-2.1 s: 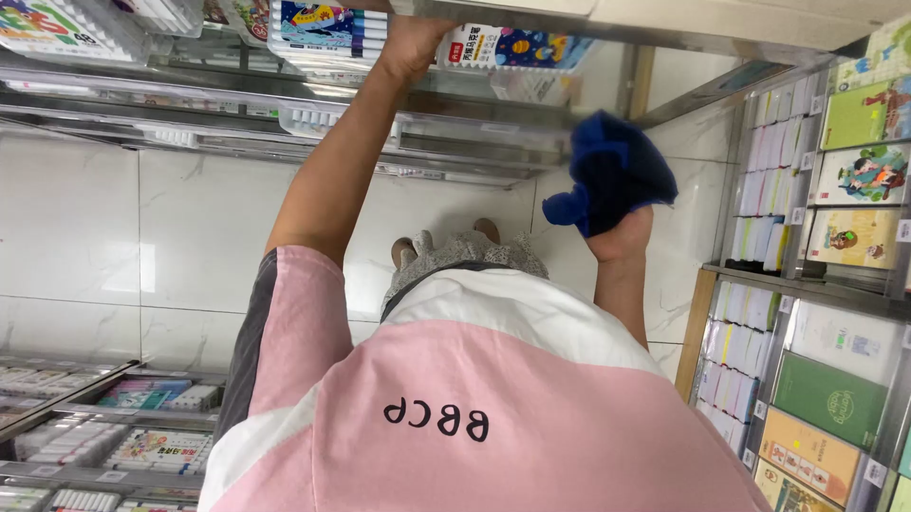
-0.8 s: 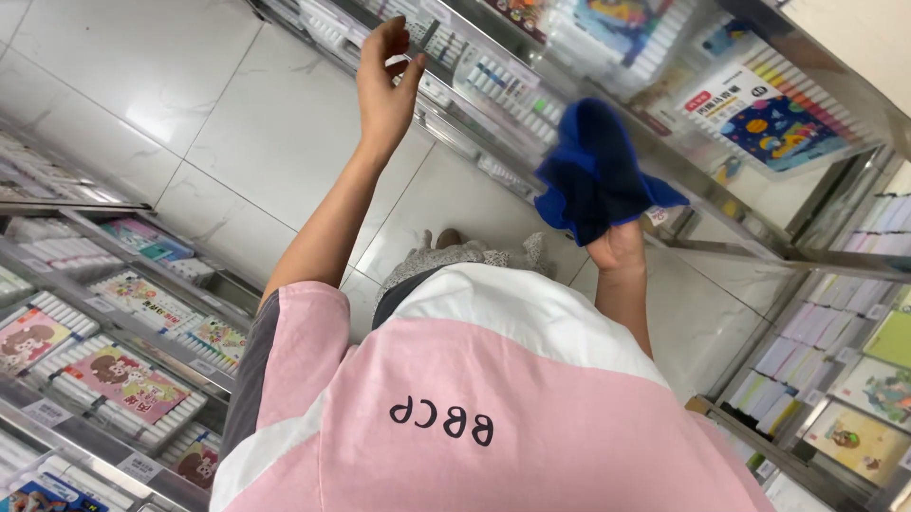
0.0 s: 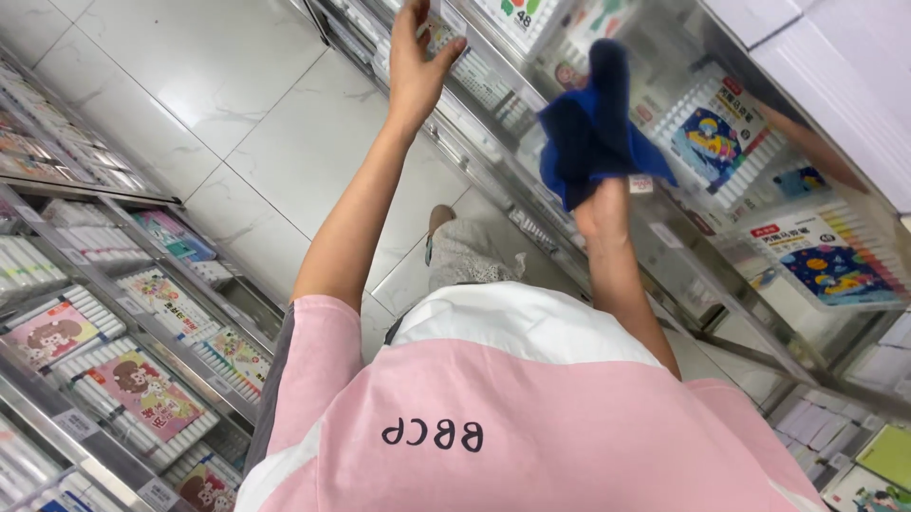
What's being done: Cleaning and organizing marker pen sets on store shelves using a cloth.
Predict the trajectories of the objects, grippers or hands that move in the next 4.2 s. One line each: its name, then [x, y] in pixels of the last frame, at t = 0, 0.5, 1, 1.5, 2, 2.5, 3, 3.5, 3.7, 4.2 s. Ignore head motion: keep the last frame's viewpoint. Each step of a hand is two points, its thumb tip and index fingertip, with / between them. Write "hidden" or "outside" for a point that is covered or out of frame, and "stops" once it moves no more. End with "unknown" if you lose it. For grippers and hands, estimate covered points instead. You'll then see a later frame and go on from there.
blue cleaning cloth: [595, 131] [561, 52] [548, 68] [535, 73] outside [377, 22] outside [527, 137] [579, 106] [572, 74]
large clear 48-color MARKERS case: [524, 14] outside outside outside [418, 35] outside [441, 76] [461, 12] outside outside
left hand: [461, 41]/outside outside outside outside [390, 27]/[400, 21] outside [388, 43]/[408, 63] outside outside outside
right hand: [594, 145]/[588, 107] [573, 45]/[576, 25] [564, 67]/[571, 50] [539, 77]/[558, 70] [456, 24]/outside [370, 81]/[386, 12] [510, 72]/[495, 54] [525, 124]/[522, 108] [551, 111]/[565, 105] [565, 69]/[587, 64]

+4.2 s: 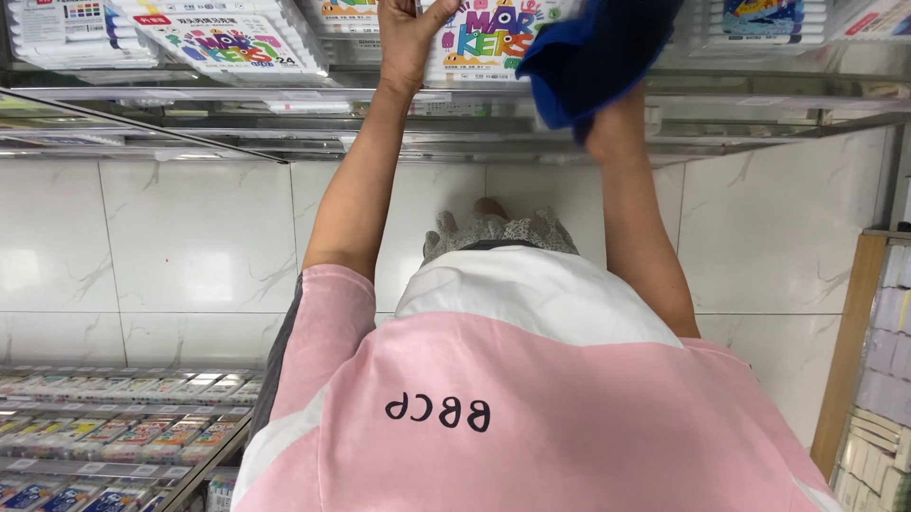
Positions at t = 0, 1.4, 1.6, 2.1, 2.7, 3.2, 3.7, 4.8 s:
blue cleaning cloth: [598, 60] [553, 120] [510, 142] [337, 178] [347, 174] [454, 109] [429, 256] [472, 191]
clear 24-color MARKERS case: [228, 36] [255, 60] [249, 86] [336, 167] [304, 221] [376, 212] [323, 199] [344, 50]
left hand: [456, 2]/outside [217, 58]/[192, 51] [238, 100]/[206, 81] [314, 209]/[307, 183] [284, 242]/[287, 217] [311, 229]/[339, 213] [263, 218]/[284, 213] [279, 32]/[259, 39]
right hand: [592, 64]/[601, 37] [575, 129]/[567, 110] [533, 149]/[530, 129] [347, 228]/[306, 176] [349, 233]/[324, 178] [420, 165]/[392, 163] [417, 196]/[378, 201] [485, 162]/[450, 164]

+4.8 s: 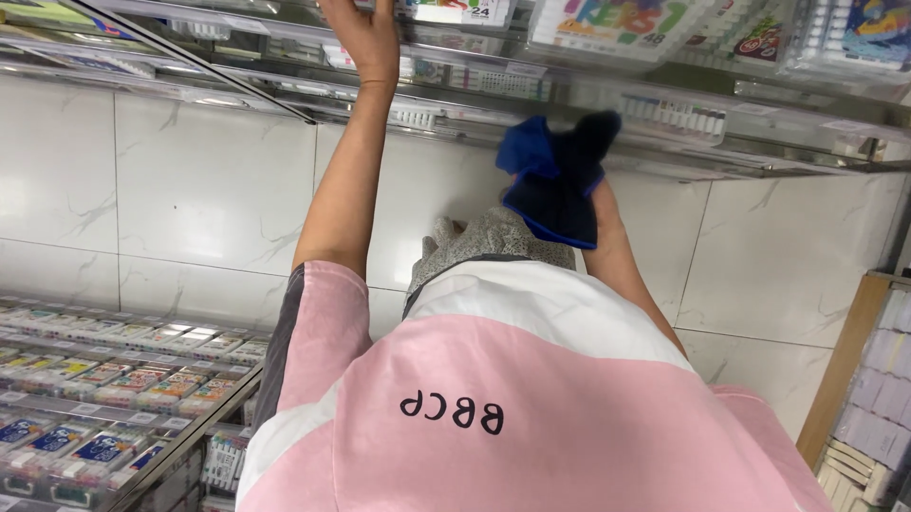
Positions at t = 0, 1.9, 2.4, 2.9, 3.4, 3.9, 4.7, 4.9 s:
blue cleaning cloth: [558, 174] [449, 152] [367, 81] [93, 108] [295, 88] [164, 27] [283, 75] [301, 75]
clear 24-color MARKERS case: [453, 7] outside stops
small clear marker case with color chart label: hidden hidden [193, 72] [154, 77] [100, 85] [166, 66] outside outside
left hand: outside outside [186, 95]/[176, 84] [155, 140]/[129, 122] [89, 143]/[96, 109] [151, 114]/[166, 91] outside outside
right hand: [580, 145]/[538, 143] [454, 111]/[433, 119] [379, 102]/[379, 100] [152, 152]/[87, 114] [274, 30]/[242, 32] outside/[172, 15] [290, 47]/[277, 57] [304, 50]/[295, 56]

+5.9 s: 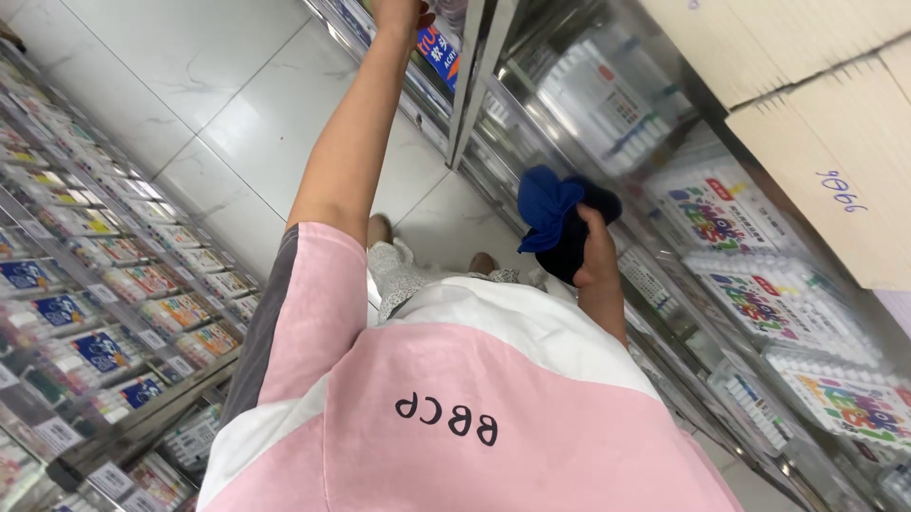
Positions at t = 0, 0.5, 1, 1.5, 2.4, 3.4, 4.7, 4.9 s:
blue cleaning cloth: [562, 218] [461, 172] [453, 125] outside outside hidden [382, 163] [377, 159]
clear marker case with turquoise cartoon label: hidden outside outside outside [245, 76] [312, 32] outside outside
left hand: outside outside [292, 37]/[320, 25] [221, 88]/[231, 57] [224, 135]/[239, 101] [231, 119]/[257, 90] outside outside
right hand: [580, 204]/[561, 197] [481, 159]/[463, 155] [446, 131]/[457, 110] [200, 96]/[180, 5] outside [427, 52]/[394, 24] [413, 139]/[389, 138] [411, 136]/[385, 137]

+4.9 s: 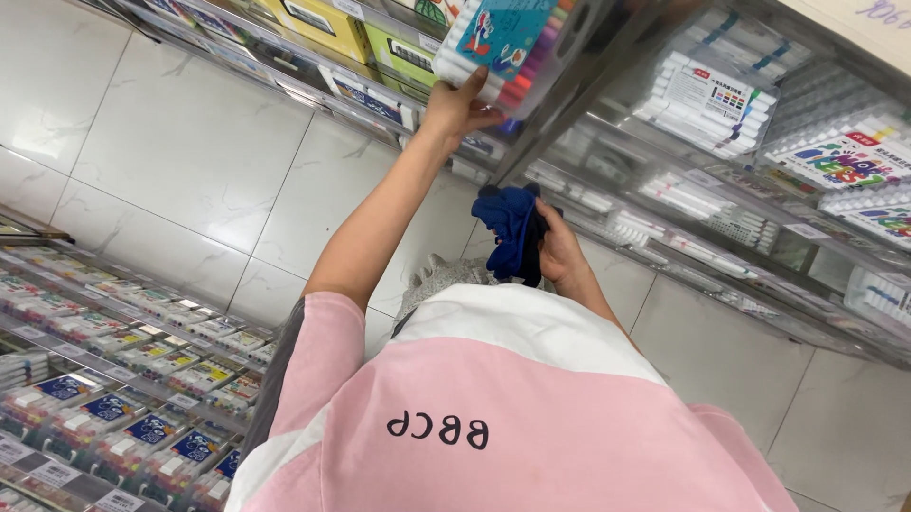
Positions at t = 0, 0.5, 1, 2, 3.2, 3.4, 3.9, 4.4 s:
blue cleaning cloth: [510, 230] [495, 239] [471, 216] [363, 88] outside outside [225, 4] [236, 26]
clear marker case with turquoise cartoon label: [505, 36] [530, 11] stops
small teal marker box: hidden hidden hidden outside [191, 20] [174, 11] [180, 38] [176, 12]
left hand: [482, 71]/[484, 79] [517, 29]/[513, 56] [377, 17]/[383, 32] outside [178, 23]/outside [156, 20]/outside [109, 55]/[114, 1] [86, 9]/outside
right hand: [540, 199]/[506, 207] [521, 204]/[493, 210] [486, 176]/[459, 184] [374, 38]/[353, 49] outside outside outside outside

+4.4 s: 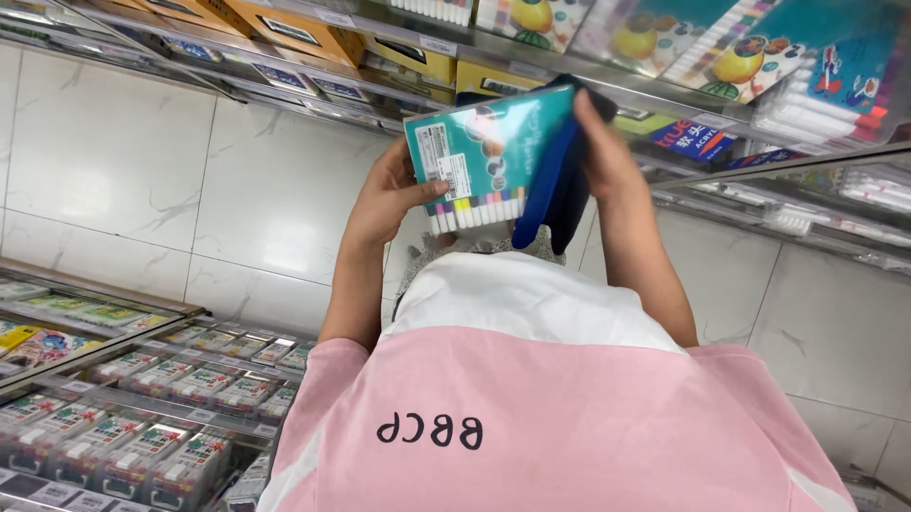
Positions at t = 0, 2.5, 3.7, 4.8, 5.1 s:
blue cleaning cloth: [562, 164] [603, 176] [541, 161] [396, 156] [475, 189]
small teal marker box: [487, 156] hidden [440, 2] hidden hidden
clear 24-marker case with white doodle label: outside outside [295, 47] [301, 156] [389, 170]
right hand: [587, 96]/[559, 96] [666, 148]/[639, 143] [573, 160]/[566, 141] [398, 208]/[416, 151] [479, 144]/[430, 133]

